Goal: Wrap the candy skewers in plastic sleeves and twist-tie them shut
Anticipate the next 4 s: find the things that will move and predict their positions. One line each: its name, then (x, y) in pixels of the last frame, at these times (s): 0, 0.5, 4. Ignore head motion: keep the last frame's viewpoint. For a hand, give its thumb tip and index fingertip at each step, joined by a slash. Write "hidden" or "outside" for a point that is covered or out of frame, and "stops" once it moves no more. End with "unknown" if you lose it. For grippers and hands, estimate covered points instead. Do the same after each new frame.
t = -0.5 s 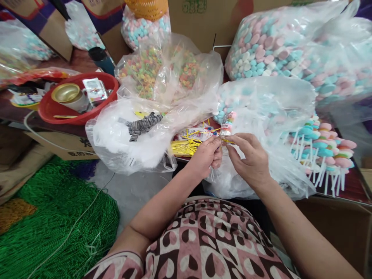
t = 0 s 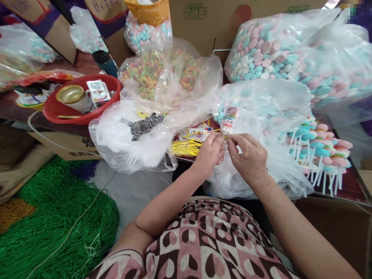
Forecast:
wrapped candy skewer: (228, 122) (251, 124) hidden
gold twist tie: (221, 134) (230, 137) hidden
left hand: (227, 135)/(225, 140) (228, 140)/(232, 135) (212, 126)/(213, 125)
right hand: (230, 139)/(225, 140) (232, 136)/(234, 145) unknown

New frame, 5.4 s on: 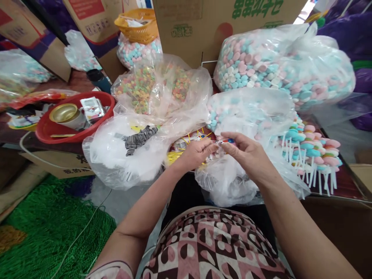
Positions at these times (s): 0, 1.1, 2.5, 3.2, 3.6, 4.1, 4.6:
printed clear plastic sleeve: (217, 145) (267, 168) (239, 140) (240, 155) (242, 155) (241, 162) (252, 169)
pastel candy skewer: hidden hidden (301, 142) (283, 166) (290, 164) (279, 175) (267, 177)
left hand: (219, 145)/(211, 154) (266, 168)/(252, 173) (229, 141)/(229, 149) (234, 152)/(232, 157) (233, 151)/(231, 157) (235, 155)/(235, 160) (243, 157)/(240, 162)
right hand: (225, 142)/(223, 136) (283, 160)/(270, 151) (315, 162)/(308, 162) (324, 180)/(315, 179) (326, 183)/(321, 180) (321, 190)/(314, 189) (311, 191)/(300, 188)

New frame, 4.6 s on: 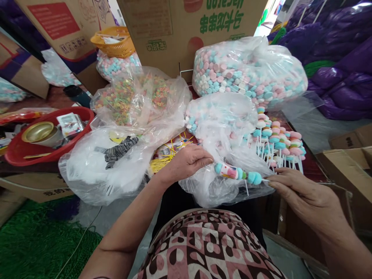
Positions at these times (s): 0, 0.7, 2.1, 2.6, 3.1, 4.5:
printed clear plastic sleeve: (222, 168) (208, 149) (198, 149) (205, 137) (207, 137) (204, 139)
pastel candy skewer: (239, 174) (224, 162) (205, 158) (207, 142) (209, 140) (205, 141)
left hand: (212, 159)/(213, 163) (176, 146)/(212, 132) (204, 140)/(209, 147) (195, 136)/(207, 136) (218, 157)/(224, 160) (220, 158)/(219, 167)
right hand: (273, 182)/(266, 180) (243, 181)/(239, 180) (218, 176)/(212, 183) (220, 170)/(213, 175) (220, 167)/(215, 176) (225, 157)/(222, 152)

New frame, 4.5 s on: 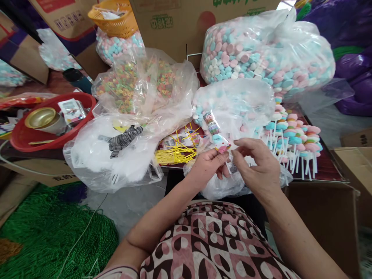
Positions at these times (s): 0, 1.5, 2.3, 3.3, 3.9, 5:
printed clear plastic sleeve: (214, 130) (205, 127) (223, 122) (217, 127) (228, 131) (223, 134)
pastel candy skewer: (215, 133) (207, 131) (223, 125) (218, 130) (228, 134) (223, 136)
left hand: (232, 152)/(228, 161) (225, 148)/(221, 159) (223, 147)/(220, 151) (235, 137)/(232, 143) (232, 149)/(236, 162) (230, 151)/(232, 156)
right hand: (236, 150)/(233, 144) (229, 163)/(228, 156) (227, 161)/(228, 163) (226, 163)/(227, 167) (227, 165)/(220, 173) (248, 150)/(245, 146)

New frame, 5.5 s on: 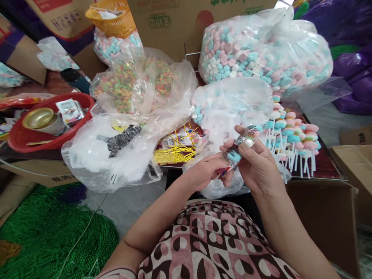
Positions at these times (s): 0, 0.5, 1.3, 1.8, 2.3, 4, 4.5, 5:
printed clear plastic sleeve: (241, 146) (239, 146) (234, 147) (220, 139) (158, 126) (192, 131) (215, 141) (203, 134)
pastel candy skewer: (239, 147) (238, 148) (233, 148) (219, 140) (158, 128) (192, 133) (214, 142) (203, 135)
gold twist tie: hidden hidden hidden hidden hidden (194, 147) (204, 159) (202, 148)
left hand: (234, 162)/(229, 169) (233, 157)/(229, 165) (236, 164)/(231, 171) (212, 154)/(210, 156) (163, 140)/(166, 147) (191, 144)/(192, 153) (202, 156)/(201, 167) (199, 144)/(201, 157)
right hand: (238, 143)/(235, 128) (238, 143)/(233, 130) (228, 146)/(230, 131) (218, 130)/(224, 122) (181, 135)/(180, 135) (197, 149)/(196, 150) (203, 157)/(199, 150) (201, 148)/(205, 155)

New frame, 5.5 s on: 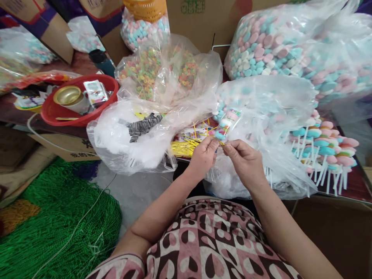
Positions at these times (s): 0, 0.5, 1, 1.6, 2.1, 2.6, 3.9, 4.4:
printed clear plastic sleeve: (228, 128) (224, 126) (243, 122) (250, 117) (229, 137) (279, 216) hidden hidden
pastel candy skewer: (227, 129) (224, 128) (241, 124) (242, 124) (226, 135) (279, 216) hidden hidden
right hand: (226, 146)/(224, 147) (224, 141)/(221, 140) (225, 138)/(229, 146) (253, 121)/(254, 123) (233, 144)/(231, 146) (282, 184)/(279, 189) unknown

